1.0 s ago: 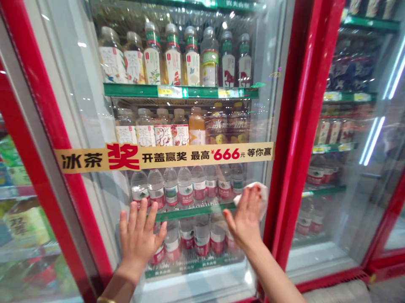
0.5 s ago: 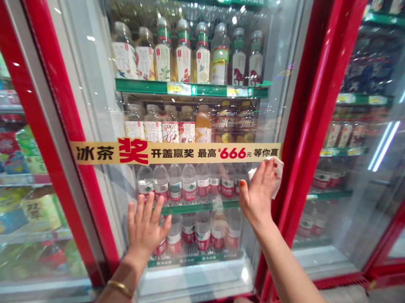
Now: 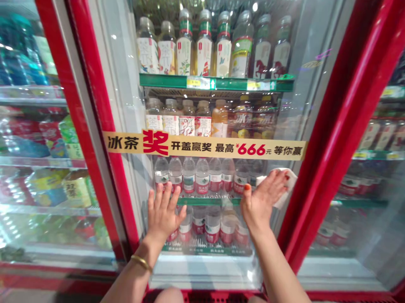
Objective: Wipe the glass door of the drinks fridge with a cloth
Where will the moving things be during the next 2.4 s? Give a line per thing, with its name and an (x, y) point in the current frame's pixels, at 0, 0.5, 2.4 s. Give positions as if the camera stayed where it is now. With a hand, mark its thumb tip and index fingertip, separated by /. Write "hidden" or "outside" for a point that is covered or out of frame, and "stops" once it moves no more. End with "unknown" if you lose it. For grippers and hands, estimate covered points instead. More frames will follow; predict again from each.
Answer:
white cloth: (278, 186) (274, 195) (264, 194)
right hand: (238, 188)/(265, 174) (234, 200)/(262, 187) (244, 220)/(256, 196)

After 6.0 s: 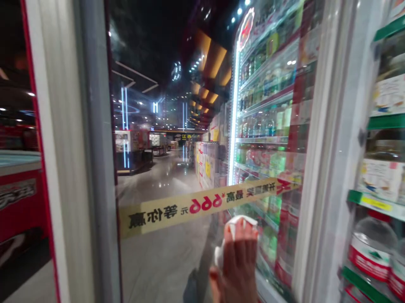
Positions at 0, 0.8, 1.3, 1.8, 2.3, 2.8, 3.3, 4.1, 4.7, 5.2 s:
white cloth: (237, 236) (282, 205) (300, 175) (306, 142) (257, 137) (206, 152) (167, 156) (179, 126) (283, 142) (305, 130)
glass fridge door with yellow banner: hidden (223, 176) (265, 163) (251, 158) (238, 166) (226, 165) (224, 158) (225, 161) (237, 164) (236, 164)
right hand: (212, 256)/(224, 222) (260, 214)/(277, 193) (266, 177)/(289, 156) (272, 149)/(298, 128) (230, 160)/(241, 127) (205, 174)/(191, 147) (166, 171)/(141, 160) (175, 151)/(155, 128) (255, 153)/(263, 129) (276, 133)/(291, 114)

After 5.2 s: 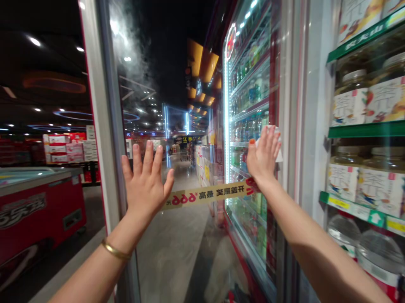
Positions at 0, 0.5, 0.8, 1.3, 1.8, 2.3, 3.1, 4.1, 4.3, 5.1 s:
white cloth: (271, 145) (246, 145) (267, 174) (260, 219) (224, 236) (208, 277) hidden (201, 239) (215, 211) (182, 193)
left hand: (172, 172)/(160, 146) (173, 173)/(161, 147) (173, 172)/(161, 147) (172, 171)/(160, 146) (189, 260)/(193, 241) (186, 254)/(191, 237) (188, 249)/(192, 234) (177, 272)/(173, 260) (176, 269)/(169, 254) (174, 246)/(164, 232)
right hand: (248, 148)/(261, 131) (224, 154)/(234, 132) (246, 181)/(255, 162) (240, 228)/(256, 213) (213, 248)/(214, 225) (202, 287)/(196, 266) unknown

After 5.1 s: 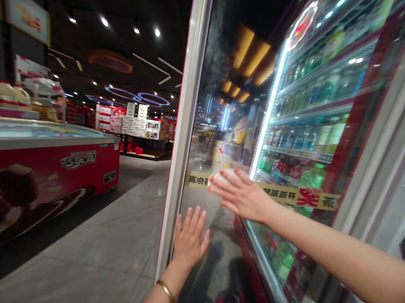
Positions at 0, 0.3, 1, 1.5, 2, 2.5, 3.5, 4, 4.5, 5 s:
white cloth: (228, 181) (205, 174) (236, 106) (242, 101) (216, 146) (235, 110) (215, 89) (286, 91) (380, 113) (328, 74)
glass fridge door with yellow banner: (252, 177) (251, 176) (253, 174) (252, 174) (254, 175) (255, 173) (253, 171) (257, 171) (267, 171) (263, 169)
left hand: (206, 228)/(202, 212) (207, 227)/(204, 211) (207, 226)/(204, 210) (206, 226)/(203, 209) (206, 216)/(206, 198) (217, 183)/(216, 165) (217, 184)/(218, 164) (220, 151)/(224, 126) (235, 148)/(238, 116) (236, 148)/(238, 116)
right hand: (222, 195)/(209, 181) (208, 182)/(196, 168) (212, 136)/(210, 112) (209, 134)/(213, 105) (210, 159)/(202, 137) (223, 135)/(214, 116) (208, 100)/(205, 77) (264, 105)/(267, 84) (327, 116)/(338, 93) (301, 79)/(308, 58)

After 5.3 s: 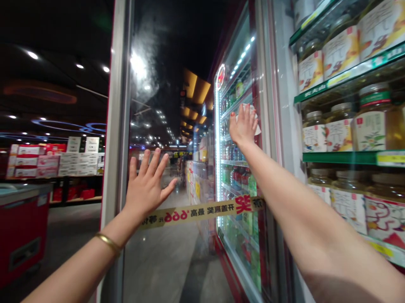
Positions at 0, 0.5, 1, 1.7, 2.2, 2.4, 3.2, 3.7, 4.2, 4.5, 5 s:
white cloth: (248, 121) (253, 156) (217, 206) (223, 238) (241, 302) (239, 263) (255, 257) (261, 253) (252, 253) (228, 257) (230, 259)
glass fridge door with yellow banner: (200, 196) (200, 198) (197, 202) (200, 205) (201, 202) (200, 201) (203, 203) (201, 201) stops
left hand: (175, 181)/(167, 155) (178, 178)/(171, 151) (180, 180)/(172, 152) (171, 206)/(173, 181) (174, 270)/(176, 248) (174, 268)/(175, 247) (175, 270)/(175, 248) (173, 268)/(174, 248) (165, 269)/(156, 253) (165, 284)/(159, 265) (165, 282)/(158, 266)
right hand: (222, 118)/(227, 106) (234, 164)/(240, 146) (217, 216)/(211, 198) (214, 253)/(209, 235) outside/(223, 291) (223, 282)/(228, 255) (232, 262)/(246, 245) (241, 256)/(257, 241) (231, 253)/(244, 236) (216, 270)/(219, 252) (219, 272)/(220, 256)

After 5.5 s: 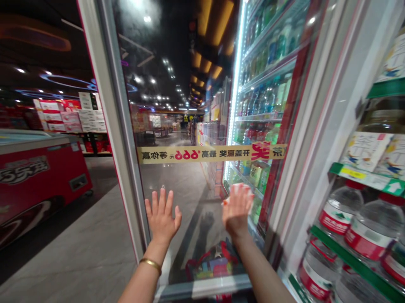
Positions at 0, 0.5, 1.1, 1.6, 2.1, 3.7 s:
white cloth: (240, 197) (245, 176) (206, 119) (195, 121) (188, 146) (219, 186)
left hand: (177, 204)/(172, 192) (177, 217)/(178, 203) (179, 211)/(166, 202) (182, 211)/(169, 202) (182, 212)/(168, 203) (177, 213)/(163, 204)
right hand: (225, 203)/(229, 189) (229, 185)/(227, 169) (191, 146)/(180, 126) (179, 148)/(167, 127) (182, 162)/(173, 143) (211, 193)/(211, 177)

